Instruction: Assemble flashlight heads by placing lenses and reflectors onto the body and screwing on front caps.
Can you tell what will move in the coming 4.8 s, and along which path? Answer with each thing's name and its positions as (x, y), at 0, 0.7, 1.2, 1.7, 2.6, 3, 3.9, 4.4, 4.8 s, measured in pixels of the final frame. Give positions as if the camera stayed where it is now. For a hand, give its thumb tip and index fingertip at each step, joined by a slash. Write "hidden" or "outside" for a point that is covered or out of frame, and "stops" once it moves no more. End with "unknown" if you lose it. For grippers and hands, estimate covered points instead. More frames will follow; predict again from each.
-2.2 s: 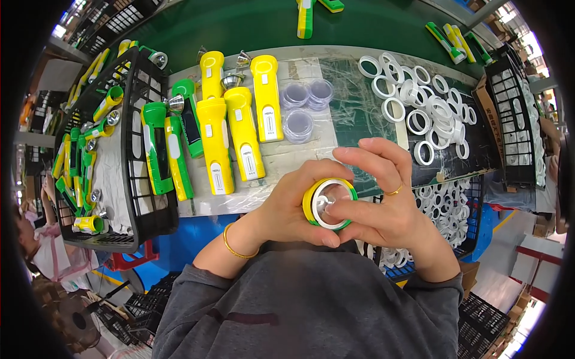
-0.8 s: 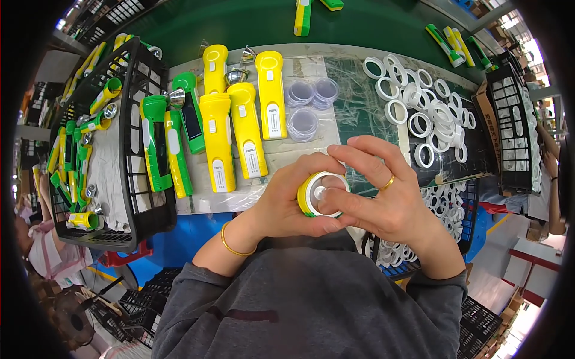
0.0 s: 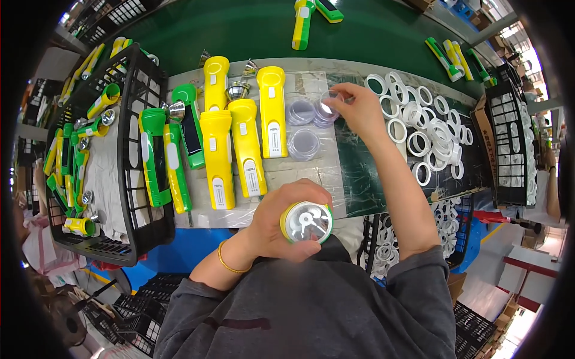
yellow and green flashlight: (305, 223) (325, 225) (307, 220) (317, 223) (317, 187) (311, 169) (297, 197) (316, 202) (302, 193)
silver reflector cup: (309, 223) (329, 224) (309, 220) (332, 224) (359, 176) hidden hidden hidden hidden
clear plastic lens: (330, 102) (332, 224) (310, 220) (329, 225) (353, 183) hidden hidden hidden hidden
white ring cap: (397, 130) (397, 130) (399, 127) (322, 226) (350, 179) (345, 162) (305, 140) (332, 191) (321, 140)
left hand: (319, 253)/(323, 199) (345, 247)/(341, 197) (325, 252)/(323, 193) (329, 260)/(322, 183) (357, 198)/(337, 167) (341, 167)/(331, 147) (310, 183)/(330, 173) (351, 221)/(359, 179) (338, 188)/(338, 167)
right hand: (327, 103)/(334, 93) (339, 211)/(346, 195) (394, 146)/(402, 138) (349, 241)/(305, 216) (339, 211)/(373, 144) (341, 163)/(356, 129) (344, 146)/(322, 115) (326, 224)/(327, 190) (374, 76)/(339, 113)

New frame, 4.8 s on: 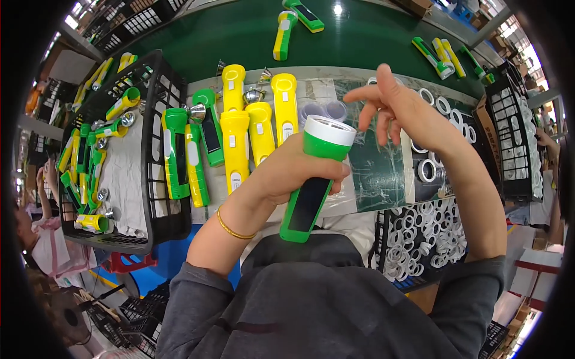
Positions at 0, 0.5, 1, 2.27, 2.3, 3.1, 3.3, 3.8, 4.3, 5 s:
yellow and green flashlight: (314, 180) (326, 166) (344, 153) (357, 124) (353, 122) (315, 151) (319, 151) (341, 204) (339, 192) (327, 158)
white ring cap: (330, 129) (339, 122) hidden hidden hidden (335, 114) (340, 117) (351, 180) (352, 159) (362, 149)
left hand: (347, 172)/(346, 156) (354, 183)/(346, 157) (366, 175)/(356, 157) (359, 140)/(350, 116) (357, 139)/(347, 117) (349, 149)/(341, 133) (348, 161)/(342, 136) (363, 223)/(374, 201) (368, 211)/(370, 193) (351, 161)/(343, 137)
right hand: (370, 72)/(345, 109) (322, 143)/(334, 124) (344, 152)/(359, 133) (356, 108)/(366, 108) (354, 104)/(363, 105) (342, 78)/(338, 109) (319, 124)/(346, 119) (379, 204)/(358, 145) (362, 164)/(359, 140) (353, 122)/(367, 136)

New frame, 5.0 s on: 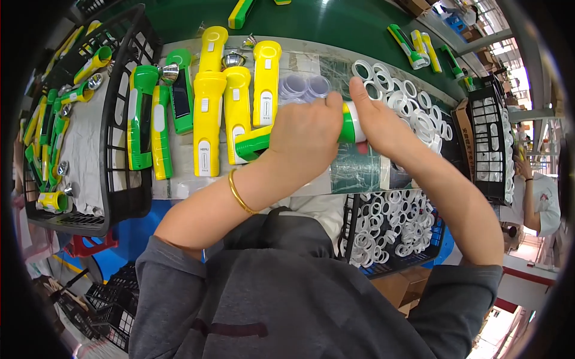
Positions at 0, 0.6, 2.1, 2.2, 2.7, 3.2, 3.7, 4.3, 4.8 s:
yellow and green flashlight: (304, 135) (303, 143) (293, 5) stops
yellow and green flashlight: (208, 123) (208, 123) (242, 142) (262, 138) (279, 185) (321, 219) (337, 192) (329, 194) (320, 186)
yellow and green flashlight: (237, 114) (237, 114) (247, 103) (245, 99) (244, 130) stops
silver reflector cup: hidden hidden (245, 75) (266, 75) (259, 128) (365, 189) (353, 194) (340, 194) (323, 186)
silver reflector cup: hidden hidden (219, 74) (219, 58) (234, 72) stops
white ring cap: (357, 122) (347, 129) outside outside hidden hidden hidden hidden hidden
left hand: (332, 138)/(327, 112) (327, 148)/(323, 124) (246, 163)/(238, 98) (264, 160)/(260, 100) (300, 207)/(289, 144) (337, 250)/(358, 210) (356, 234)/(360, 166) (345, 228)/(348, 172) (330, 204)/(337, 162)
right hand: (345, 96)/(353, 115) (348, 90)/(345, 139) (302, 128)/(290, 78) (293, 117)/(283, 81) (287, 142)/(270, 95) (390, 165)/(350, 152) (371, 195)/(369, 194) (355, 210)/(353, 194) (371, 121)/(374, 110)

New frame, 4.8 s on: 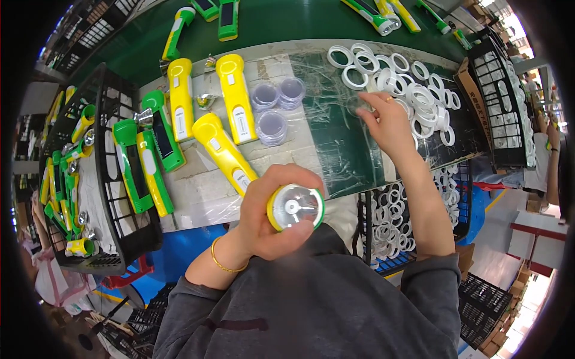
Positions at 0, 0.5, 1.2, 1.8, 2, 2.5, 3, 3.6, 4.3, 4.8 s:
yellow and green flashlight: (293, 209) (305, 205) (312, 215) (302, 212) (287, 215) (289, 211) (298, 211) (302, 166) (309, 157) (310, 150)
silver reflector cup: (296, 208) (310, 204) (317, 214) (308, 212) (293, 215) (294, 212) (314, 211) (347, 154) hidden hidden
clear plastic lens: (359, 104) (331, 178) (316, 213) (308, 212) (293, 215) (294, 212) (314, 211) (349, 154) hidden hidden
white ring cap: (405, 143) (405, 143) (405, 143) (402, 124) (394, 130) (370, 112) (305, 215) (330, 160) (350, 140) (344, 134)
left hand: (306, 227)/(310, 179) (328, 224)/(311, 173) (323, 228)/(326, 186) (318, 255)/(312, 184) (304, 255)/(296, 187) (303, 252)/(295, 183) (312, 256)/(312, 174) (344, 172)/(315, 141) (347, 154)/(328, 136) (339, 154)/(329, 124)
right hand: (360, 111)/(362, 98) (332, 174)/(333, 167) (336, 191)/(340, 174) (391, 141)/(404, 130) (379, 134)/(392, 120) (368, 133)/(371, 90) (334, 241)/(286, 216) (305, 209)/(351, 139) (321, 164)/(359, 122) (329, 139)/(343, 99)

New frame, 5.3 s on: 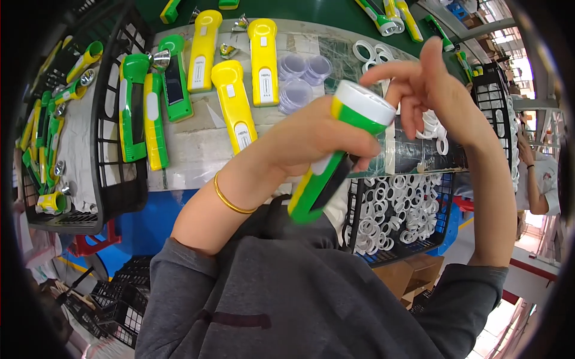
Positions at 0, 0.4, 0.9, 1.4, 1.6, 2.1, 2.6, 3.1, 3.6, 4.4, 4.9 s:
yellow and green flashlight: (340, 153) (305, 106) (289, 62) outside stops
yellow and green flashlight: (234, 107) (234, 107) (234, 107) (231, 117) (237, 124) (309, 165) (317, 175) (311, 174) (309, 173) stops
silver reflector cup: (227, 51) (227, 51) (227, 51) (227, 51) (216, 53) (346, 147) (333, 169) (325, 167) (319, 167) stops
white ring cap: (366, 101) (363, 102) (328, 39) outside stops
left hand: (372, 150)/(370, 131) (333, 125)/(340, 81) (314, 98)/(281, 60) (246, 113)/(208, 81) (248, 148)/(223, 95) (326, 211)/(312, 130) (336, 213)/(339, 136) (330, 217)/(333, 141) (325, 208)/(326, 143) stops
right hand: (408, 64)/(371, 82) (359, 123)/(348, 71) (341, 59)/(325, 28) outside (277, 76)/(263, 40) (338, 168)/(320, 121) (334, 224)/(320, 166) (324, 208)/(317, 175) (320, 202)/(315, 167) (325, 192)/(315, 168) (323, 210)/(310, 179)

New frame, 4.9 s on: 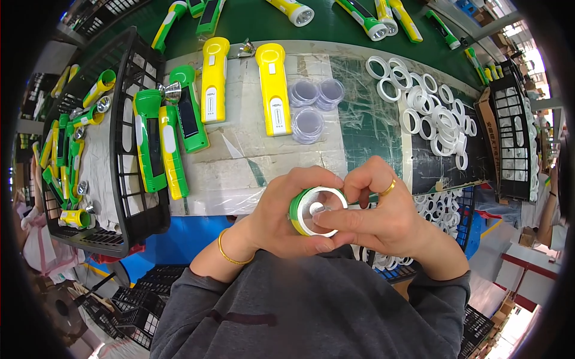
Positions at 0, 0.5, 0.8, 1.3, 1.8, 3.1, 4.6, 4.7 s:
yellow and green flashlight: (315, 212) (303, 219) (303, 215) (313, 209) (320, 215) (313, 200) (333, 182) (327, 182)
silver reflector cup: (323, 212) (309, 218) (305, 211) (315, 210) (330, 218) (321, 203) (350, 184) (360, 182)
clear plastic lens: (330, 90) (330, 90) (332, 91) (335, 174) (327, 217) (319, 202) (351, 184) (362, 181)
white ring cap: (411, 121) (411, 121) (411, 121) (411, 121) (411, 121) (395, 129) (341, 185) (351, 183)
left hand: (333, 246)/(333, 180) (322, 238)/(325, 189) (315, 239)/(320, 185) (330, 236)/(321, 180) (343, 246)/(332, 183) (336, 235)/(327, 172) (368, 213)/(349, 165) (365, 192)/(345, 153)
right hand: (332, 244)/(319, 219) (341, 237)/(324, 211) (335, 89)/(337, 74) (345, 166)/(338, 141) (325, 219)/(329, 177) (394, 143)/(397, 137) (324, 217)/(345, 155) (329, 225)/(366, 148)

